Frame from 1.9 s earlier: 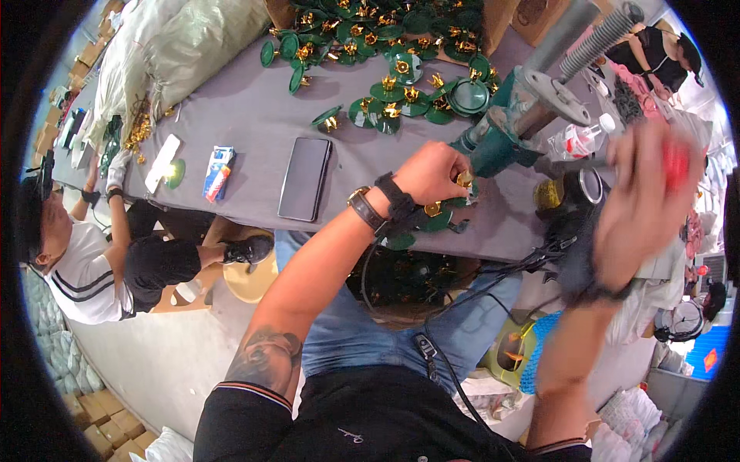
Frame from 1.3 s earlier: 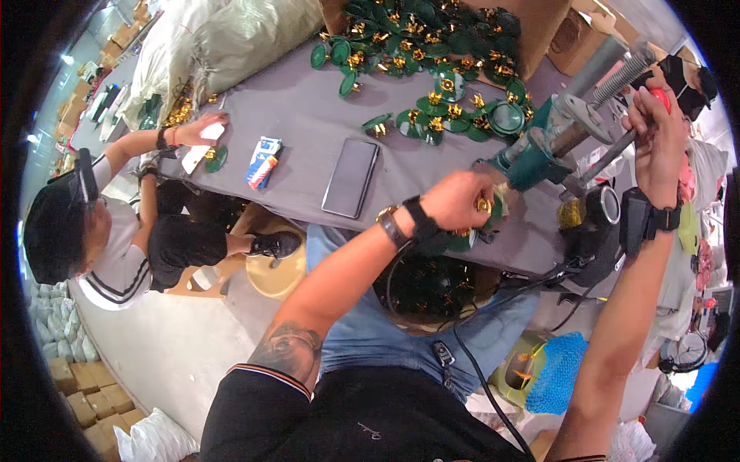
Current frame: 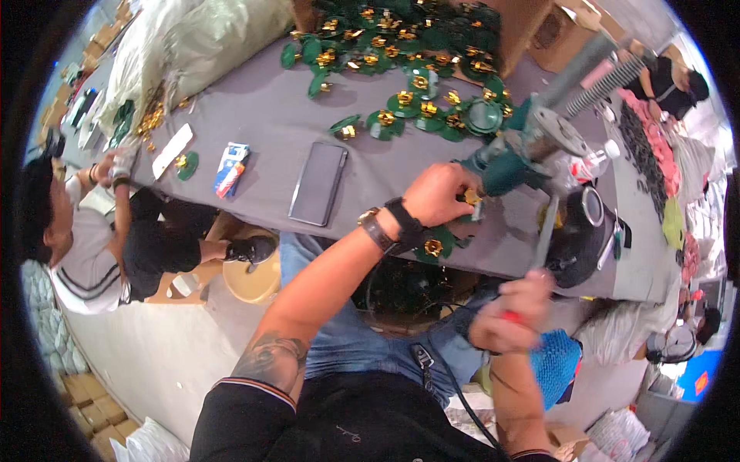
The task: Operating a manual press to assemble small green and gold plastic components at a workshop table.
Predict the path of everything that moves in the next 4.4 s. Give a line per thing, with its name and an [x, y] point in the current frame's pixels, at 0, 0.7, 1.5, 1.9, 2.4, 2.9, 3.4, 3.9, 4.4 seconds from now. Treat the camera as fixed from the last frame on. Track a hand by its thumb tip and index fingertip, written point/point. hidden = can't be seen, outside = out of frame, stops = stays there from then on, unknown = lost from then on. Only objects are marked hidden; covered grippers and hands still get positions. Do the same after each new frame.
press lever with red knob: [515, 319] [648, 97] [650, 106] [524, 317] [645, 94] [644, 89] [490, 309] [646, 100] [646, 101]
green disc with gold fitting: [469, 200] [434, 231] [434, 231] [434, 231] hidden hidden hidden hidden hidden
green disc with gold fitting: [345, 127] [403, 158] [472, 202] [467, 201] [440, 246] hidden hidden hidden hidden
green disc with gold fitting: [384, 124] [384, 124] [384, 124] [384, 124] [384, 124] [437, 175] [469, 199] [444, 242] [427, 251]
green disc with gold fitting: [404, 104] [404, 104] [404, 104] [404, 104] [404, 104] [404, 104] [404, 104] [404, 104] [425, 130]
left hand: [470, 206]/[475, 190] [371, 145]/[379, 133] [466, 208]/[467, 189] [470, 202]/[469, 186] [444, 246]/[446, 213] [434, 180]/[429, 166] [475, 205]/[473, 190] [455, 237]/[451, 209] [425, 136]/[414, 129]
right hand: [514, 286]/[517, 297] [634, 81]/[633, 73] [634, 95]/[635, 84] [511, 300]/[520, 307] [637, 81]/[630, 72] [635, 81]/[631, 71] [484, 305]/[489, 321] [633, 80]/[631, 74] [633, 83]/[632, 76]

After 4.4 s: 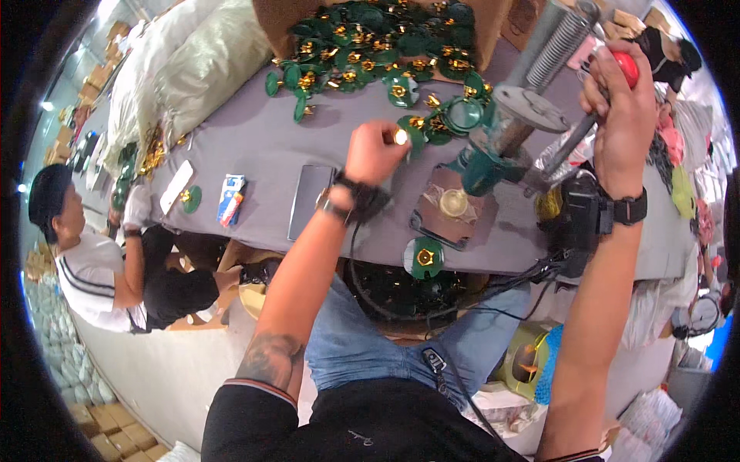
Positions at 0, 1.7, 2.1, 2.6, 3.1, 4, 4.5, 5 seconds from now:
press lever with red knob: [623, 68] [622, 66] [629, 231] [599, 64] [642, 99] [501, 321] [633, 69] [627, 63]
green disc with gold fitting: [436, 128] [412, 155] [449, 202] [451, 207] hidden hidden hidden hidden
green disc with gold fitting: [431, 127] [431, 127] [431, 127] [431, 127] [425, 120] [457, 203] [415, 282] hidden
green disc with gold fitting: hidden hidden hidden hidden hidden [434, 102] [434, 102] [381, 183]
left hand: [408, 142]/[396, 136] [416, 155]/[408, 151] [453, 207]/[453, 194] [456, 213]/[447, 200] [435, 122]/[423, 114] [465, 205]/[458, 189] [439, 124]/[433, 104] [369, 206]/[372, 192]
right hand: [605, 51]/[604, 43] [608, 47]/[606, 42] [628, 218]/[622, 204] [616, 43]/[605, 34] [631, 68]/[618, 52] [490, 317]/[493, 327] [622, 48]/[614, 46] [613, 40]/[604, 33]

